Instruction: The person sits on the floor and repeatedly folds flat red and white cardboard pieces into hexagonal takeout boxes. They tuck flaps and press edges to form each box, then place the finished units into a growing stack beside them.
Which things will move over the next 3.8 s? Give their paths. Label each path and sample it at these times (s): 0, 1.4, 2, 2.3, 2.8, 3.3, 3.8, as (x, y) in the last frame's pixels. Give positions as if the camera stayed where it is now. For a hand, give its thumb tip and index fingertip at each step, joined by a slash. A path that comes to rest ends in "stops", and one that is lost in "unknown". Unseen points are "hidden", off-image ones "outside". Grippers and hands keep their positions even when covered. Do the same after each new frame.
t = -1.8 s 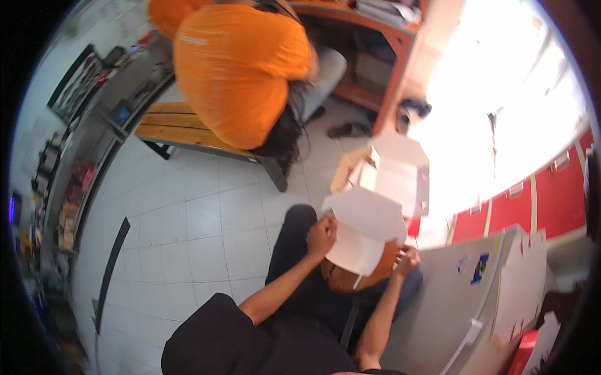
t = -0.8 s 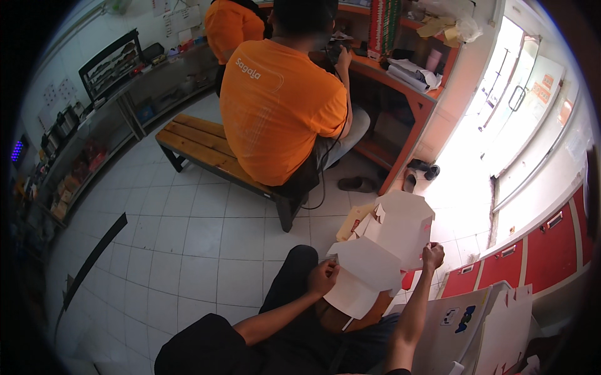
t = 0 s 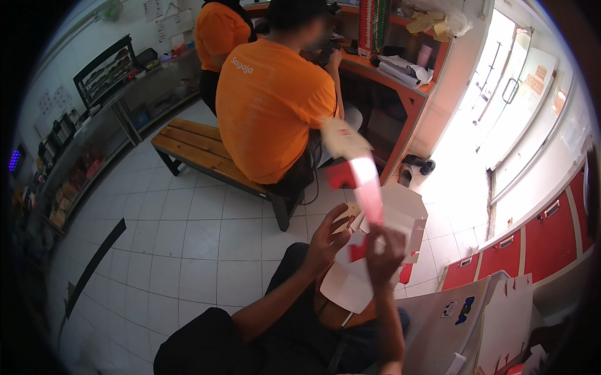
red and white cardboard takeout box: (364, 187) (304, 221) (300, 219) (310, 243) (287, 279) (282, 285) (322, 270)
left hand: (347, 226)/(347, 219) (304, 231)/(315, 227) (310, 243)/(322, 240) (291, 266)/(297, 265) (276, 280)/(280, 261) (287, 273)/(289, 244) (278, 298)/(287, 281)
right hand: (375, 232)/(375, 227) (325, 276)/(325, 256) (327, 253)/(328, 241) (321, 257)/(320, 242) (289, 286)/(292, 272) (275, 300)/(289, 270) (366, 275)/(350, 268)

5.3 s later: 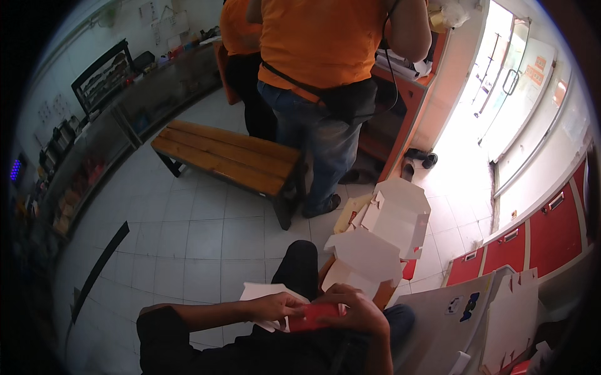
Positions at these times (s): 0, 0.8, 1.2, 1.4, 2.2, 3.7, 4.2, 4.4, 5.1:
red and white cardboard takeout box: (302, 314) (299, 289) (291, 250) (301, 249) (333, 263) (341, 289) (345, 295) (349, 295) (330, 301)
left hand: (306, 310)/(310, 316) (295, 281)/(302, 283) (298, 263)/(308, 262) (299, 263)/(313, 263) (326, 276)/(334, 284) (303, 306)/(323, 286) (308, 307)/(327, 286) (307, 306)/(327, 285) (308, 309)/(332, 289)
right hand: (321, 319)/(316, 301) (307, 299)/(308, 292) (312, 291)/(314, 284) (318, 289)/(325, 276) (336, 281)/(351, 269) (409, 268)/(406, 267) (420, 269)/(417, 266) (427, 270)/(422, 267) (375, 264)/(367, 261)

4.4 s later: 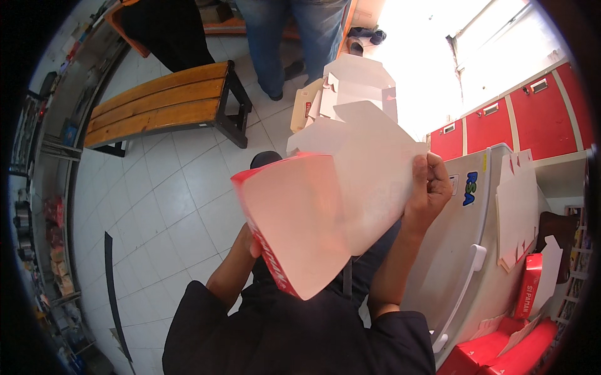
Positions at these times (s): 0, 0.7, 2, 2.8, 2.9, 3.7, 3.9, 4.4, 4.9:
red and white cardboard takeout box: (333, 204) (316, 214) (337, 170) stops
left hand: (293, 231)/(306, 197) (295, 234)/(313, 199) (313, 220)/(313, 211) (316, 222)/(312, 214) (317, 221)/(313, 214) (318, 219)/(312, 198) (316, 219)/(311, 190) (319, 218)/(312, 184) (314, 191)/(306, 182)
right hand: (419, 155)/(412, 153) (351, 156)/(341, 155) (367, 178)/(371, 166) (371, 177)/(375, 171) (372, 177)/(376, 171) (325, 224)/(325, 217) (315, 201)/(323, 201) (318, 198)/(321, 194) (375, 162)/(374, 163)

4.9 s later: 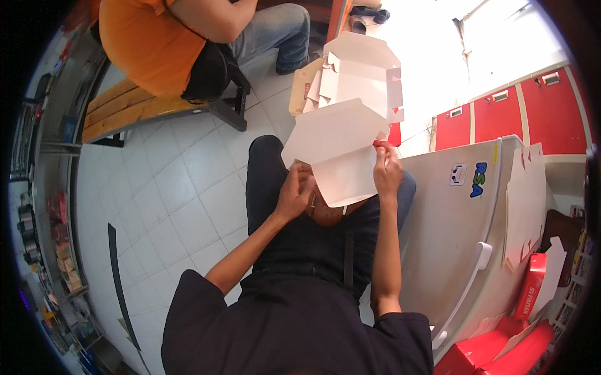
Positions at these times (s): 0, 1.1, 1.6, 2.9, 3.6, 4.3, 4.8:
red and white cardboard takeout box: (362, 77) (362, 77) (362, 77) (368, 70) (254, 128) (245, 129) (256, 127)
left hand: (313, 178)/(306, 167) (300, 155)/(293, 159) (299, 154)/(293, 160) (277, 162)/(276, 163) (240, 135)/(246, 127) (268, 144)/(284, 138) (256, 150)/(283, 135)
right hand: (378, 147)/(377, 148) (362, 160)/(361, 166) (361, 158)/(360, 168) (407, 83)/(407, 85) (297, 177)/(302, 140) (293, 176)/(307, 138) (294, 186)/(309, 143)

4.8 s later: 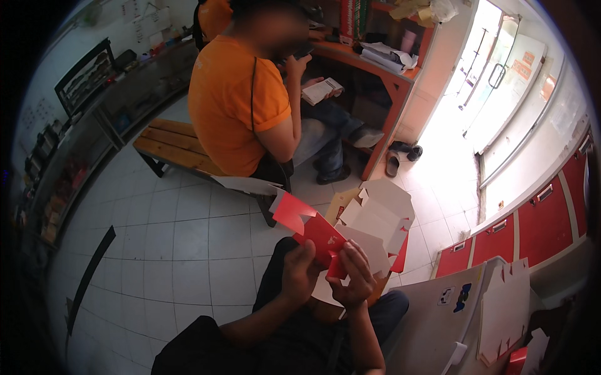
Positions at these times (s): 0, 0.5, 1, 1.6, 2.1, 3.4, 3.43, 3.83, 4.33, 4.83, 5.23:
red and white cardboard takeout box: (308, 227) (312, 221) (307, 224) (293, 232) (261, 291) (317, 277) (319, 277) (331, 278) (324, 306) (315, 331) (314, 326)
left hand: (304, 242)/(324, 239) (306, 234)/(323, 237) (309, 237)/(326, 240) (296, 254)/(301, 254) (251, 287)/(257, 280) (255, 320)/(271, 295) (274, 320)/(280, 296) (297, 310)/(302, 302) (305, 312)/(311, 320) (323, 322)/(328, 328) (326, 313)/(329, 319)
right hand: (321, 275)/(340, 250) (312, 278)/(326, 257) (317, 272)/(328, 254) (319, 265)/(315, 252) (266, 291)/(263, 273) (358, 285)/(351, 280) (359, 287)/(353, 283) (376, 288)/(374, 277) (379, 297)/(379, 279) (339, 334)/(339, 311) (346, 311)/(346, 299)

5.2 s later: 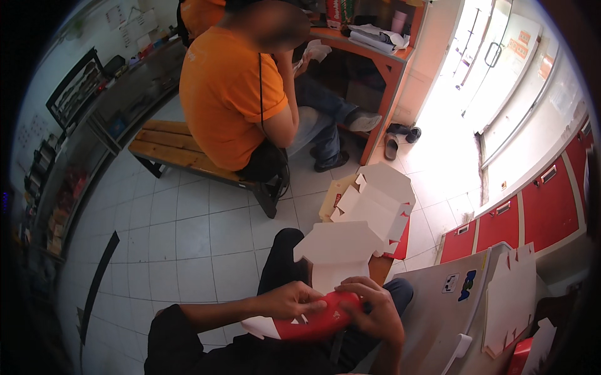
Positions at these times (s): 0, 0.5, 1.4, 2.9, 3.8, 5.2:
red and white cardboard takeout box: (313, 321) (307, 324) (330, 250) (348, 308) (339, 284) (350, 271)
left hand: (325, 306)/(329, 312) (323, 310)/(324, 310) (300, 225)/(320, 228) (305, 289)/(333, 267) (311, 284)/(336, 271) (318, 312)/(323, 267)
right hand: (345, 304)/(344, 292) (330, 289)/(333, 282) (344, 292)/(345, 292) (366, 288)/(370, 265) (378, 259)/(375, 248) (372, 283)/(382, 265)

